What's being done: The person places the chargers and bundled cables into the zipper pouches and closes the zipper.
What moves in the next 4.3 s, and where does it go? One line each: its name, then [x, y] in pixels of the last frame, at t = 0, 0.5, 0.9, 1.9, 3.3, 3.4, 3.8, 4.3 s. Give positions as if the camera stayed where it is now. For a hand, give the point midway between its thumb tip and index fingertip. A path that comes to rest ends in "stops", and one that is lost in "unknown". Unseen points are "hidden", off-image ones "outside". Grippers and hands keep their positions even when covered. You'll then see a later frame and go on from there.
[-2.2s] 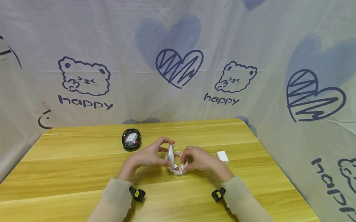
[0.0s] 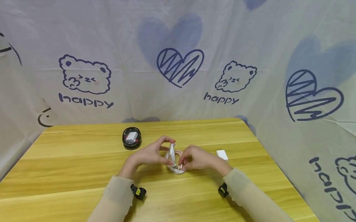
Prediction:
white charger: [222, 156] [222, 156] [222, 156] [222, 156] [216, 154] [214, 153] [204, 149] [192, 150]
right hand: [180, 165] [180, 162] [184, 154] [217, 149] [212, 151] [210, 151] [201, 148] [188, 148]

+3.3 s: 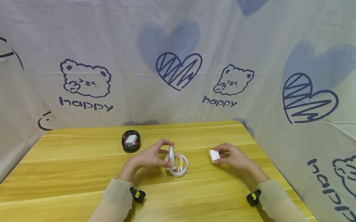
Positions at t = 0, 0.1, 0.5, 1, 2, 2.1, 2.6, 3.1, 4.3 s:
white charger: [215, 156] [213, 155] [203, 151] [191, 152] [177, 161] stops
right hand: [211, 153] [209, 153] [200, 150] [188, 150] [174, 159] [174, 159] [178, 154] [184, 148] [180, 152]

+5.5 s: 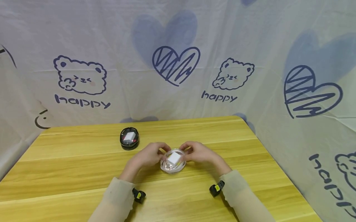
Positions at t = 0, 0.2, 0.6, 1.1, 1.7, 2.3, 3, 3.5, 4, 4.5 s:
left hand: [167, 153] [167, 152] [171, 157] [170, 159] [169, 159] [169, 159] [169, 160] [169, 160] [169, 161] [172, 158]

